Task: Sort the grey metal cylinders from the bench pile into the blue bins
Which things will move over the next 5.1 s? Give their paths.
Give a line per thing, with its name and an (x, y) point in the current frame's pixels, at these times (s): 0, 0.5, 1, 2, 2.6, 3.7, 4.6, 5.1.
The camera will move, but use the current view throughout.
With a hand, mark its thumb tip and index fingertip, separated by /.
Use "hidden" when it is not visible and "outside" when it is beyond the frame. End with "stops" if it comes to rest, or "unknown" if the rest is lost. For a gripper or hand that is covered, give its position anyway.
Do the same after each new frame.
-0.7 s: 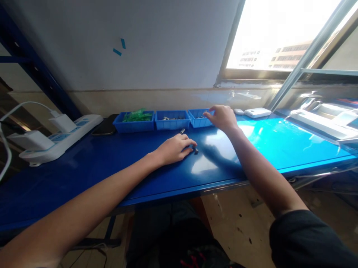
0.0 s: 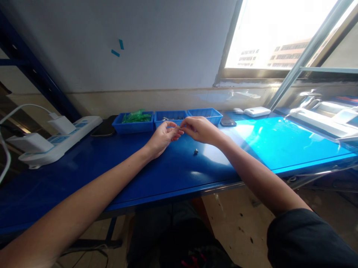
blue plastic bin: (171, 119) (171, 119) (171, 119) (171, 119) (171, 119) (180, 127) (168, 119) (170, 122)
blue plastic bin: (205, 116) (205, 116) (205, 116) (205, 116) (205, 116) (207, 116) (201, 116) (197, 120)
grey metal cylinder: (182, 132) (182, 132) (182, 132) (180, 131) (197, 94) hidden hidden hidden
small metal screw: (196, 152) (192, 148) (188, 144) hidden hidden hidden hidden hidden
left hand: (182, 127)/(176, 127) (193, 154)/(196, 153) (177, 138)/(177, 138) (182, 133)/(179, 136) (182, 126)/(183, 130) (182, 131)/(175, 130) (166, 120)/(161, 118) (170, 129)/(175, 125)
right hand: (183, 128)/(181, 129) (206, 109)/(208, 109) (188, 147)/(185, 144) (183, 138)/(178, 133) (198, 101)/(196, 97) (213, 116)/(217, 115) (209, 113)/(207, 110) (198, 114)/(199, 111)

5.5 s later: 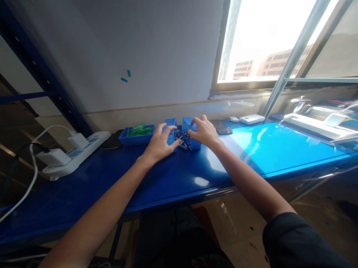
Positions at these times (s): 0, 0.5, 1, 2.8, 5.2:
blue plastic bin: (191, 132) (189, 130) (189, 129) hidden (198, 123)
bunch of green plastic bags: (139, 131) (139, 131) (139, 131) (139, 131) (145, 124)

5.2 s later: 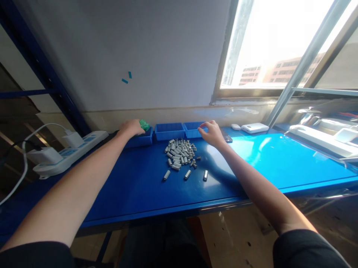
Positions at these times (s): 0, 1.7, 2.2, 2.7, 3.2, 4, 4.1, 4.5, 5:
bunch of green plastic bags: (142, 126) (160, 152) stops
small bunch of green plastic bags: hidden hidden (143, 110) (149, 151) (149, 151) hidden hidden hidden hidden
left hand: (145, 133)/(139, 125) (148, 139)/(143, 135) (139, 117)/(135, 111) (154, 129)/(153, 127) (145, 141)/(141, 137) (151, 152)/(149, 144) (150, 150)/(149, 143) (148, 137)/(149, 134) (159, 138)/(159, 133)
right hand: (199, 128)/(199, 128) (165, 129)/(165, 126) (173, 142)/(172, 136) (176, 144)/(172, 140) (171, 147)/(170, 144) (173, 144)/(173, 140) (174, 144)/(174, 140) (180, 133)/(181, 128) (180, 134)/(183, 131)

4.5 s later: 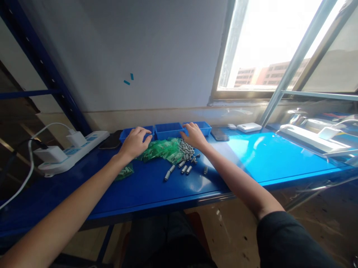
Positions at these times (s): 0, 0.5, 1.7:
left hand: (151, 136)/(151, 133) (160, 137)/(160, 133) (156, 136)/(158, 135)

